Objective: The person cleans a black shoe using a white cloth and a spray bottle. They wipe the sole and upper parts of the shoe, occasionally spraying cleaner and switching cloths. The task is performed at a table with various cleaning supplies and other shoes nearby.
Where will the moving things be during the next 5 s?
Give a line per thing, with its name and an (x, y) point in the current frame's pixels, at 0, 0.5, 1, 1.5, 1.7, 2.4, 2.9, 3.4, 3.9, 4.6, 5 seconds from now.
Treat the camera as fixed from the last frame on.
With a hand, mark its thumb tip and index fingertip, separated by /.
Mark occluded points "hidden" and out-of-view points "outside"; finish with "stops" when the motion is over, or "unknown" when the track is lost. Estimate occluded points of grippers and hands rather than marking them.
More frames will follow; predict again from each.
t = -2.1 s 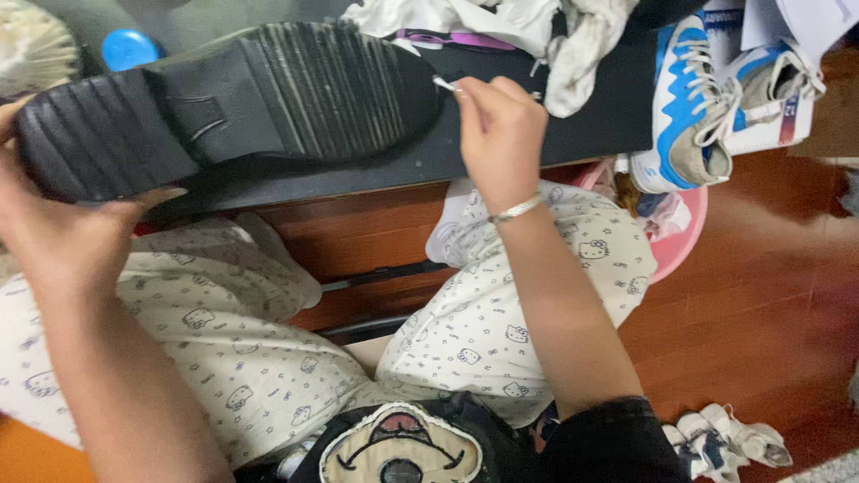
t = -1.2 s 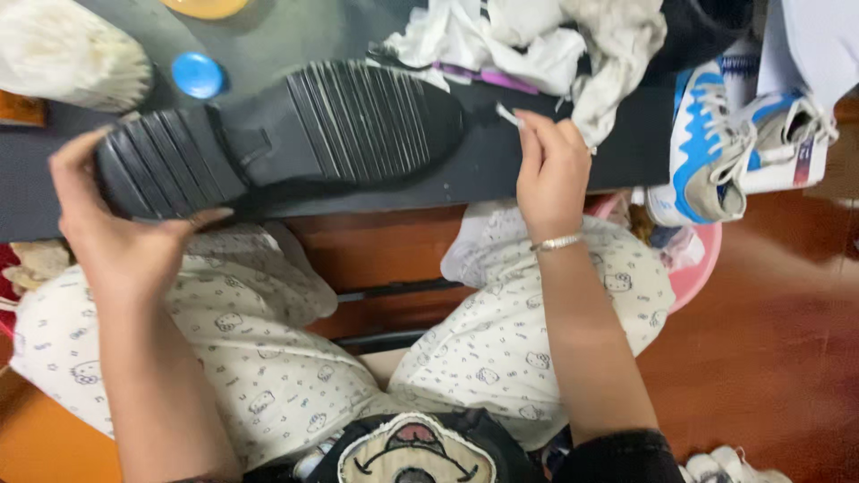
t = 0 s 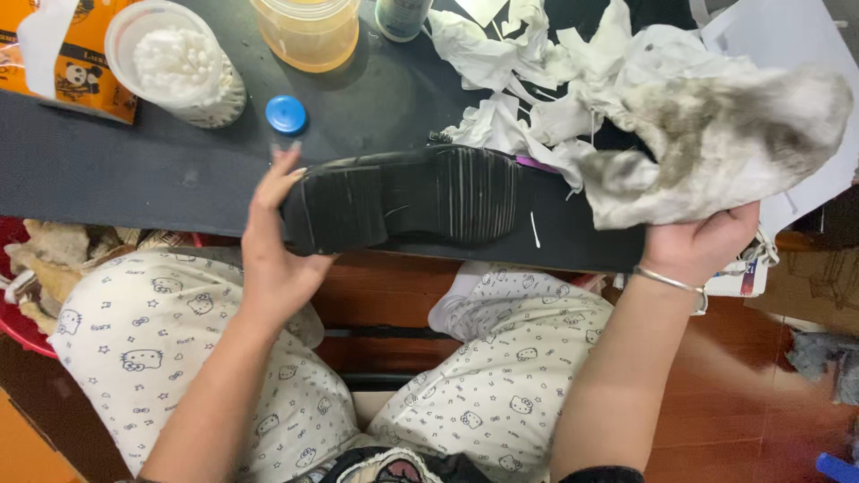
black leather shoe: (409, 199) (399, 201) (394, 204) (404, 192) (403, 185) (407, 193) (406, 195) (414, 218) (406, 201) (390, 189) (404, 189)
stained grey-white cloth: (711, 145) (502, 152) (458, 209) (521, 254) (549, 188) (520, 171) (455, 210) (467, 166) (548, 236) (534, 220) (513, 167)
left hand: (345, 232)/(300, 170) (336, 222)/(297, 163) (332, 231)/(296, 165) (343, 232)/(291, 162) (350, 233)/(289, 160) (372, 236)/(306, 164) (374, 245)/(301, 175) (367, 247)/(328, 200) (354, 231)/(298, 190) (355, 247)/(271, 213) (368, 247)/(303, 226)
right hand: (771, 164)/(764, 117) (531, 156)/(544, 101) (465, 260)/(435, 249) (598, 211)/(580, 198) (598, 176)/(572, 147) (529, 170)/(561, 115) (467, 240)/(436, 227) (471, 191)/(462, 161) (593, 204)/(583, 185) (518, 223)/(510, 199) (498, 166)/(485, 138)

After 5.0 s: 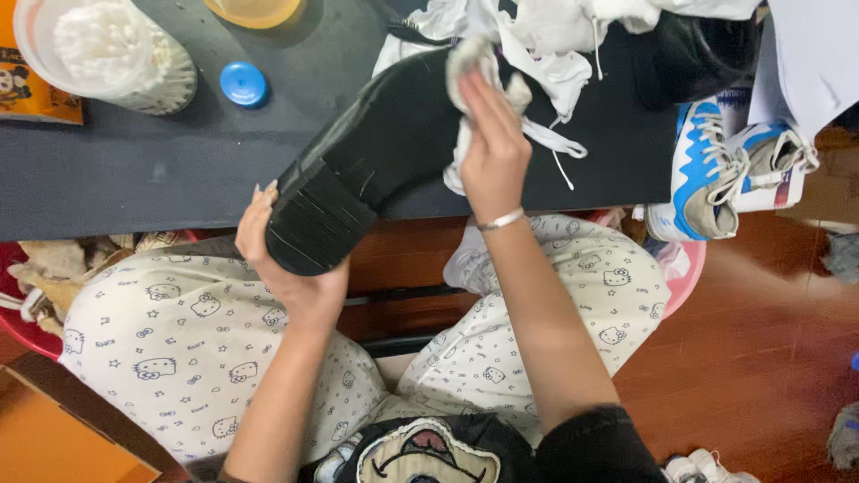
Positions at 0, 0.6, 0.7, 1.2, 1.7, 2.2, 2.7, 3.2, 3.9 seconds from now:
black leather shoe: (376, 150) (388, 142) (391, 138) (404, 124) (435, 121) (382, 139) (358, 167) (341, 173) (354, 175)
stained grey-white cloth: (481, 101) (524, 104) (528, 83) (381, 215) (343, 158) (555, 154) (411, 134) (357, 138) (395, 130)
left hand: (349, 220)/(269, 207) (342, 224)/(270, 200) (351, 226)/(288, 199) (370, 218)/(290, 168) (368, 224)/(306, 177) (335, 217)/(244, 160) (321, 237)/(253, 176) (313, 229)/(255, 176) (322, 230)/(256, 174)
right hand: (478, 109)/(458, 79) (557, 67)/(554, 27) (570, 74)/(570, 32) (379, 258)/(352, 258) (382, 219)/(344, 205) (607, 142)/(608, 110) (388, 182)/(377, 149) (333, 166)/(330, 140) (399, 171)/(395, 143)

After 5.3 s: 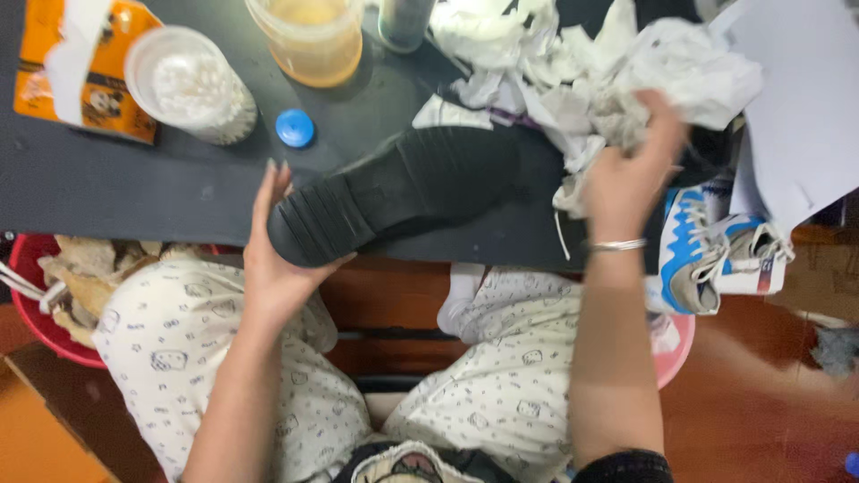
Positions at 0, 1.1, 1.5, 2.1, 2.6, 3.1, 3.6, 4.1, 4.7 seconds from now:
stained grey-white cloth: (604, 145) (608, 169) (608, 169) (608, 169) (608, 169) (608, 169) (608, 169) (608, 169) (640, 164)
white spray bottle with green nozzle: (403, 21) (522, 251) (489, 276) (522, 257) (444, 305) (394, 322) (525, 68) (417, 53) (400, 54)
left hand: (354, 255)/(267, 163) (345, 240)/(291, 172) (340, 241)/(297, 178) (346, 239)/(301, 179) (358, 243)/(296, 175) (356, 237)/(277, 170) (359, 242)/(300, 172) (370, 244)/(318, 174) (366, 248)/(314, 178)
right hand: (617, 157)/(637, 100) (542, 156)/(521, 175) (485, 192)/(479, 211) (530, 165)/(518, 200) (411, 210)/(427, 232) (343, 250)/(367, 264) (612, 6)/outside (408, 11)/outside (645, 177)/(684, 160)

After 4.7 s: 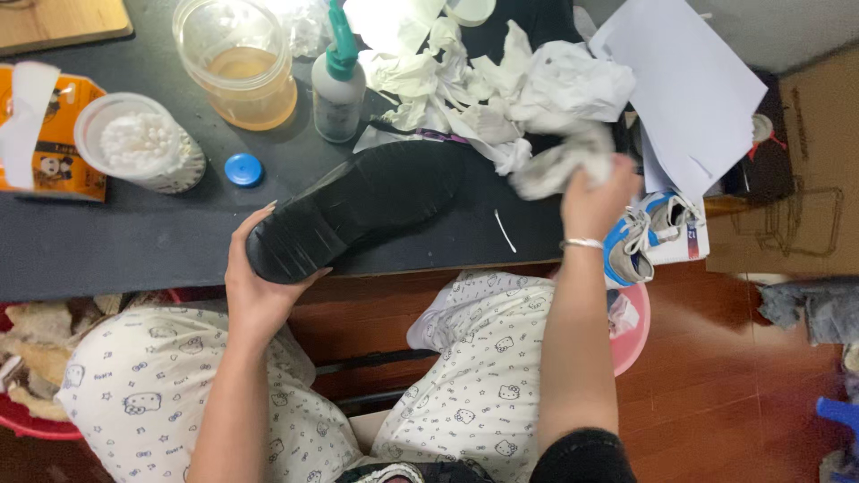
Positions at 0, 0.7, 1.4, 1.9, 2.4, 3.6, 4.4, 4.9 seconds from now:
black leather shoe: (356, 205) (337, 226) (351, 210) (328, 211) (348, 211) (342, 215) (389, 174) (361, 197)
stained grey-white cloth: (564, 161) (375, 188) (343, 191) (381, 235) (557, 203) stops
clean white cloth: (574, 83) (574, 83) (574, 83) (574, 83) (574, 83) (647, 49) (321, 209) (319, 258)
left hand: (328, 268)/(269, 209) (325, 271)/(264, 217) (315, 264)/(267, 217) (319, 266)/(262, 211) (319, 275)/(259, 216) (318, 277)/(256, 218) (307, 268)/(262, 220) (318, 272)/(270, 219)
right hand: (574, 173)/(603, 153) (388, 217)/(369, 201) (355, 236)/(329, 217) (421, 252)/(409, 226) (579, 132)/(616, 81) (801, 57)/(796, 26) (308, 261)/(294, 211) (356, 319)/(331, 295)

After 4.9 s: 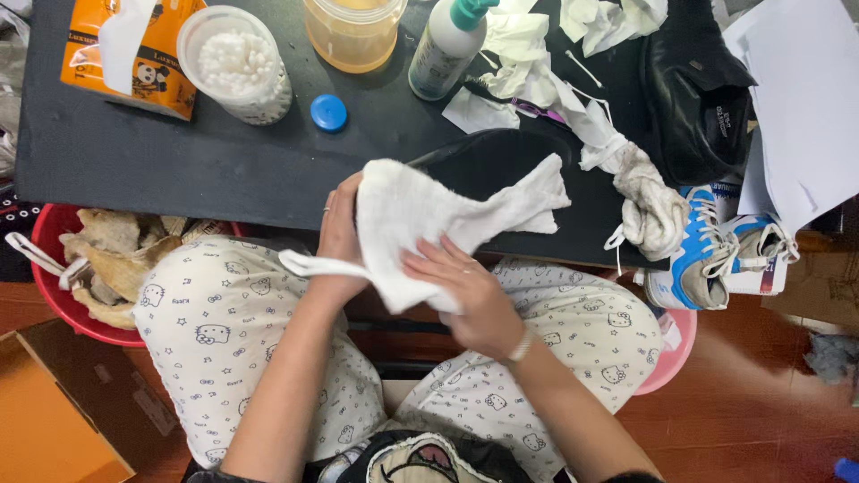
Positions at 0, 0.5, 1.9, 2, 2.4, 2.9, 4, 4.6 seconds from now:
black leather shoe: (463, 168) (482, 160) (427, 201) (422, 198) (406, 213) (404, 208) (417, 195) (410, 185)
clean white cloth: (436, 225) (425, 216) (598, 166) (581, 178) (503, 161) (493, 193) (650, 211) (693, 197)
left hand: (404, 237)/(370, 175) (397, 243)/(378, 190) (393, 253)/(353, 198) (392, 253)/(352, 198) (397, 253)/(348, 197) (400, 252)/(356, 196) (391, 259)/(348, 187) (370, 241)/(342, 158)
right hand: (438, 291)/(417, 262) (393, 255)/(374, 219) (533, 168)/(540, 151) (510, 176)/(535, 158) (464, 182)/(487, 137) (459, 237)/(486, 200) (656, 238)/(612, 202) (719, 199)/(665, 155)

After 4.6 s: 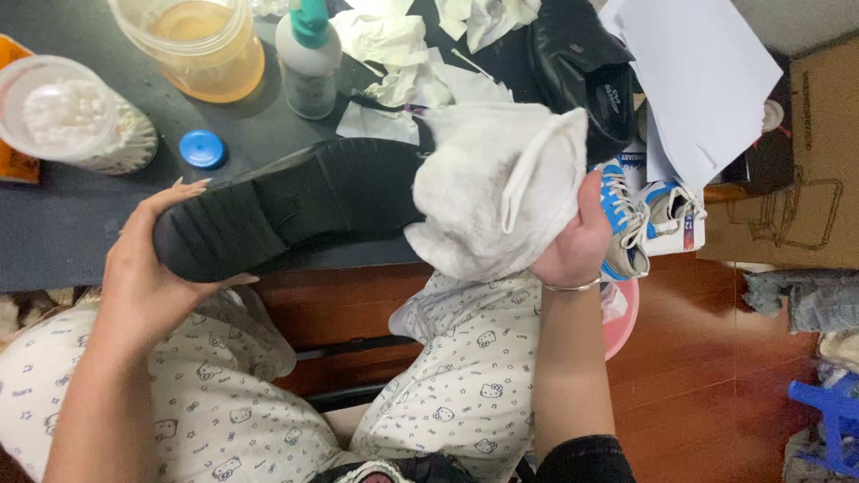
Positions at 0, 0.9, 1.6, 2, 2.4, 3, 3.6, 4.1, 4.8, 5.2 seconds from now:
black leather shoe: (298, 204) (277, 222) (290, 233) (322, 212) (308, 214) (309, 177) (301, 165) (301, 165) (288, 162) (343, 244)
clean white cloth: (499, 188) (365, 191) (351, 193) (394, 209) (335, 243) (380, 231) (359, 262) (380, 187) (416, 237) (335, 253)
left hand: (250, 272)/(191, 190) (248, 278)/(189, 194) (244, 276)/(203, 207) (252, 273)/(203, 210) (258, 273)/(196, 203) (207, 242)/(131, 179) (335, 343)/(340, 324) (181, 250)/(224, 233) (80, 237)/(218, 150) (253, 271)/(369, 237)
right hand: (599, 172)/(545, 135) (415, 168)/(407, 131) (333, 220)/(342, 157) (415, 174)/(416, 128) (357, 257)/(331, 232) (422, 218)/(393, 192) (399, 262)/(380, 227) (376, 214)/(397, 179) (378, 260)/(353, 239) (355, 383)/(368, 287)

